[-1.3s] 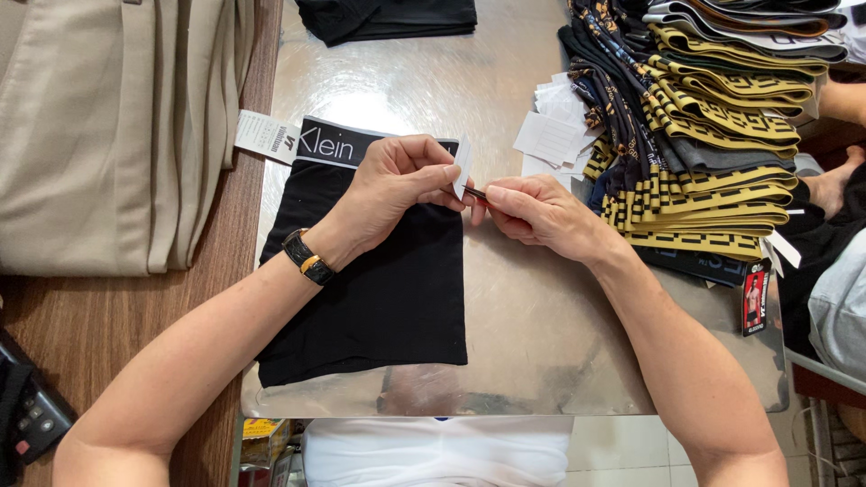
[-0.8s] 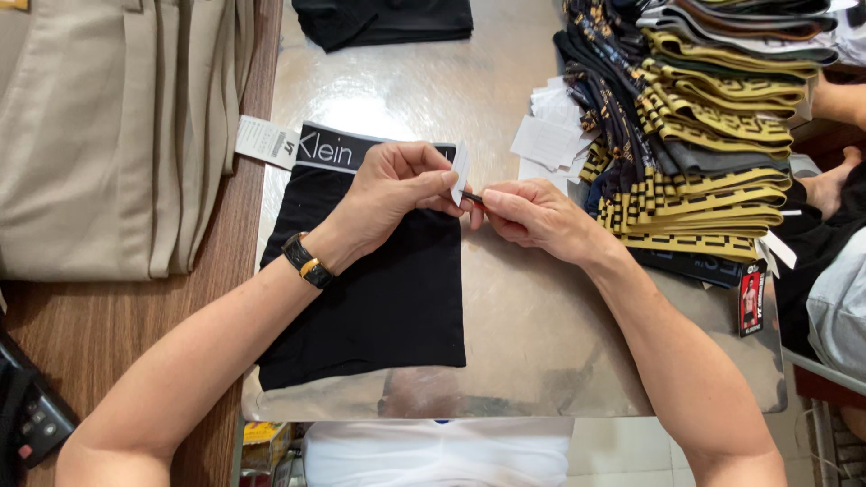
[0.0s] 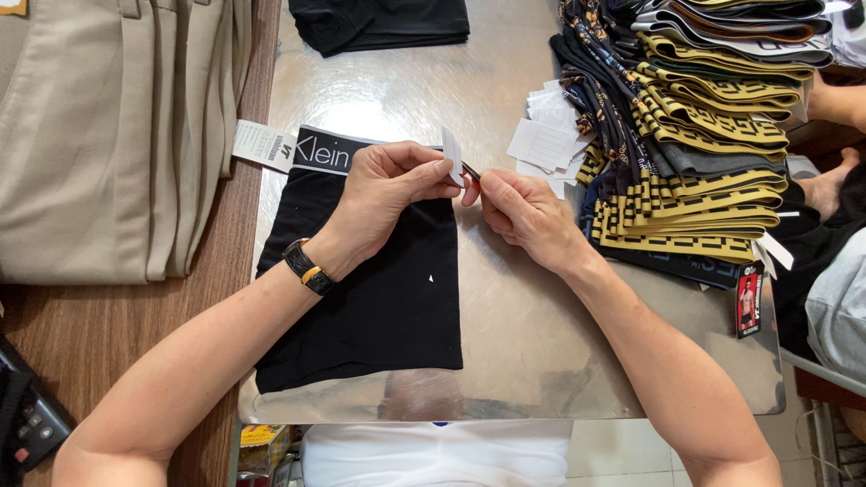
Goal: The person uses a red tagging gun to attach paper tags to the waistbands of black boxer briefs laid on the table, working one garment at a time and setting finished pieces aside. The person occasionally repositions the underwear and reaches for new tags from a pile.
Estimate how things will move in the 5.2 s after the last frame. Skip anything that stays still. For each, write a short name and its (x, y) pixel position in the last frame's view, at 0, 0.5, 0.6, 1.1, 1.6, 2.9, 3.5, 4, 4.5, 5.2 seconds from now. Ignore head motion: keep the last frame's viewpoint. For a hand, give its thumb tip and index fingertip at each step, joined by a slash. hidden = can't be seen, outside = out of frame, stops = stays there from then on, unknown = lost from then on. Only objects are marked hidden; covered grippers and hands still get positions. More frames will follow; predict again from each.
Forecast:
red-handled thread snips: (474, 174) (470, 174) (470, 176) (474, 184) (471, 193) (477, 179) (480, 180) (489, 174) (510, 239) (512, 213)
white paper tag: (452, 156) (452, 155) (453, 157) (447, 160) (453, 177) (456, 167) (455, 167) (454, 161) stops
right hand: (491, 177)/(467, 206) (487, 178)/(466, 207) (488, 178)/(467, 207) (491, 183)/(475, 217) (485, 188)/(475, 224) (473, 190)/(483, 173) (472, 190)/(484, 173) (485, 178)/(494, 168) (489, 251)/(488, 253) (487, 223)/(479, 214)

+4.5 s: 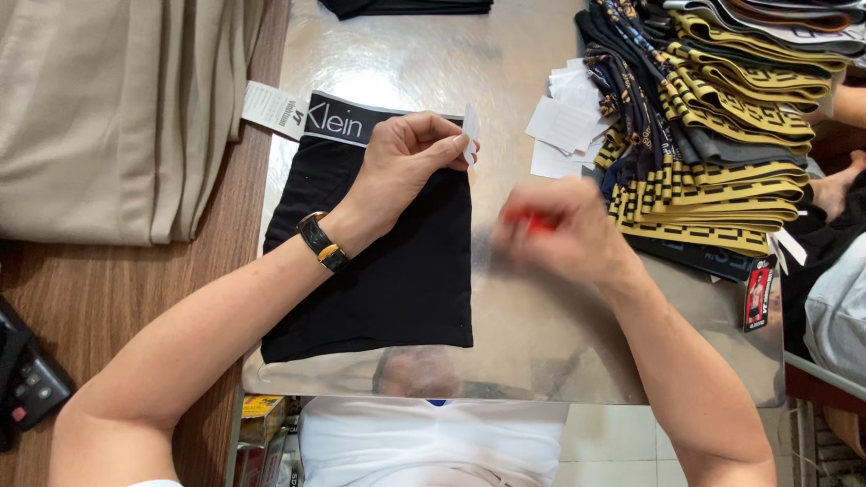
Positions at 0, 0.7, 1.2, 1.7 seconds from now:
red-handled thread snips: (525, 221) (529, 193) (578, 271) (503, 173)
white paper tag: (470, 135) (467, 132) (469, 159) (435, 184)
left hand: (461, 139)/(467, 143) (458, 134)/(469, 141) (466, 156)/(475, 153) (427, 182)/(434, 173)
right hand: (502, 232)/(501, 234) (503, 202)/(495, 193) (532, 274)/(544, 278) (469, 189)/(463, 178)

